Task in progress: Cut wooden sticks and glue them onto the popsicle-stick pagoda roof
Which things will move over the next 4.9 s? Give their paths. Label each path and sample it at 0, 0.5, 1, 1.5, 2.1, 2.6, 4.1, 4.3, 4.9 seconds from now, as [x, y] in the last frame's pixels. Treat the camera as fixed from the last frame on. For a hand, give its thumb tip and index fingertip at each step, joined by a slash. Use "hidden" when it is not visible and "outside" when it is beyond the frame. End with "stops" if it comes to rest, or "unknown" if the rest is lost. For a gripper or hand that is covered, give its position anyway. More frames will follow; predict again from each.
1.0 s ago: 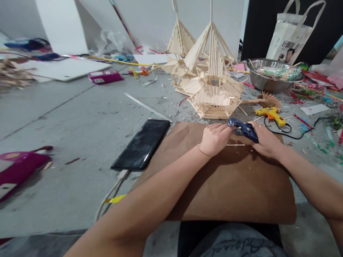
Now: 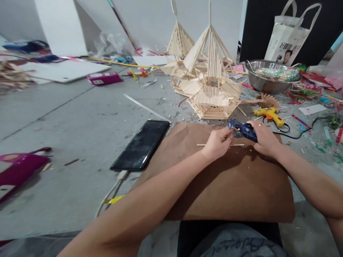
left hand: [169, 138]/[175, 140] [167, 134]/[170, 135] [175, 135]/[170, 146] [174, 136]/[167, 146] [173, 137]/[166, 148] [173, 137]/[167, 147] [173, 136]/[170, 144] stops
right hand: [194, 144]/[184, 129] [192, 146]/[181, 131] [192, 143]/[184, 130] [192, 143]/[185, 132] [192, 143]/[185, 132] [191, 144]/[186, 134] [189, 142]/[189, 136] [189, 143]/[189, 137] [188, 138]/[191, 128]

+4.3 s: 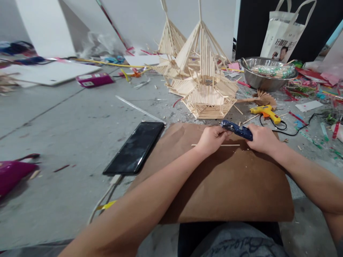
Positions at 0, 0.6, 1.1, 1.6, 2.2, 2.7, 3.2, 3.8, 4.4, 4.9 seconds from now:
short wooden stick: [226, 131] [228, 127] [226, 123] [231, 110] [228, 68] [219, 69] [220, 64] [221, 62] stops
left hand: [169, 135]/[167, 142] [169, 132]/[167, 141] [167, 129]/[166, 138] [169, 121]/[165, 130] [164, 83]/[164, 88] [158, 83]/[158, 90] [159, 81]/[157, 88] stops
right hand: [186, 142]/[186, 135] [185, 137]/[188, 127] [182, 138]/[188, 126] [177, 121]/[177, 117] [158, 74]/[164, 77] [156, 74]/[161, 72] [156, 78]/[158, 70] [155, 78]/[160, 68] stops

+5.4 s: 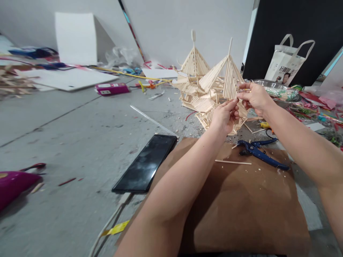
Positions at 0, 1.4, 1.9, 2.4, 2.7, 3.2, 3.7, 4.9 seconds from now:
yellow hot glue gun: [265, 126] hidden [305, 97] [283, 92] [281, 91] [279, 94] [279, 93] [290, 103]
short wooden stick: [237, 94] [245, 100] [245, 101] [243, 99] [243, 99] [245, 101] [245, 102] [241, 98]
left hand: [177, 103]/[175, 107] [180, 106]/[177, 111] [178, 107]/[175, 113] [178, 106]/[174, 114] [179, 106]/[176, 113] [179, 110]/[178, 115] [180, 109]/[177, 115] [179, 104]/[175, 109]

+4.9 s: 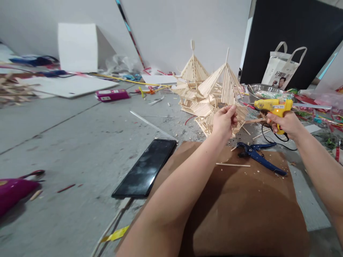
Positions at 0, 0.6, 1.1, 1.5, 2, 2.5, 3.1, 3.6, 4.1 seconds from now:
yellow hot glue gun: [276, 106] [273, 110] [273, 125] [271, 127] [267, 131] stops
right hand: [204, 118]/[206, 121] [202, 120]/[205, 123] [206, 131]/[207, 133] unknown

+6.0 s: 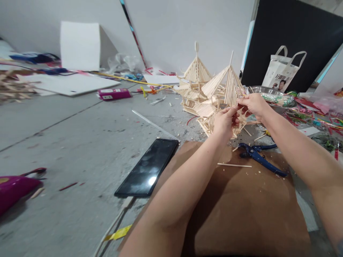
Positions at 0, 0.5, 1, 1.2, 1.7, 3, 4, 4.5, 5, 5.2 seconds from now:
left hand: [179, 109]/[176, 114] [177, 110]/[174, 115] [176, 108]/[173, 114] [176, 108]/[173, 114] [176, 109]/[173, 114] [177, 111]/[174, 114] [189, 121]/[190, 125] [183, 144]/[184, 148] [178, 161]/[178, 157] [177, 161]/[176, 158]
right hand: [174, 105]/[178, 110] [175, 105]/[177, 112] [175, 108]/[178, 112] [175, 108]/[178, 111] [175, 108]/[177, 111] [175, 111]/[177, 111] [197, 126]/[203, 133] [203, 140]/[204, 141] [196, 148]/[195, 147] [196, 150]/[194, 150]

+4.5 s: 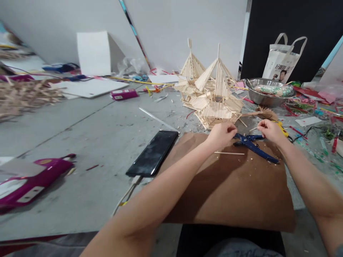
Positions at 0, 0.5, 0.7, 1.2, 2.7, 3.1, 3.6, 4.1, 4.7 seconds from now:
short wooden stick: hidden hidden hidden hidden [236, 111] [235, 106] [228, 94] [224, 89] [222, 89]
left hand: [175, 134]/[176, 137] [172, 151]/[172, 147] [170, 151]/[171, 148] [170, 149]/[168, 149] [172, 130]/[174, 129] [180, 114]/[176, 121] [176, 104]/[175, 110] [173, 101]/[171, 106] [168, 101]/[168, 106]
right hand: [196, 131]/[197, 132] [191, 139]/[190, 138] [191, 140]/[190, 141] [190, 143]/[189, 145] [185, 119]/[186, 120] [182, 117]/[181, 118] [172, 103]/[174, 103] [168, 99]/[172, 98] [166, 99]/[169, 101]

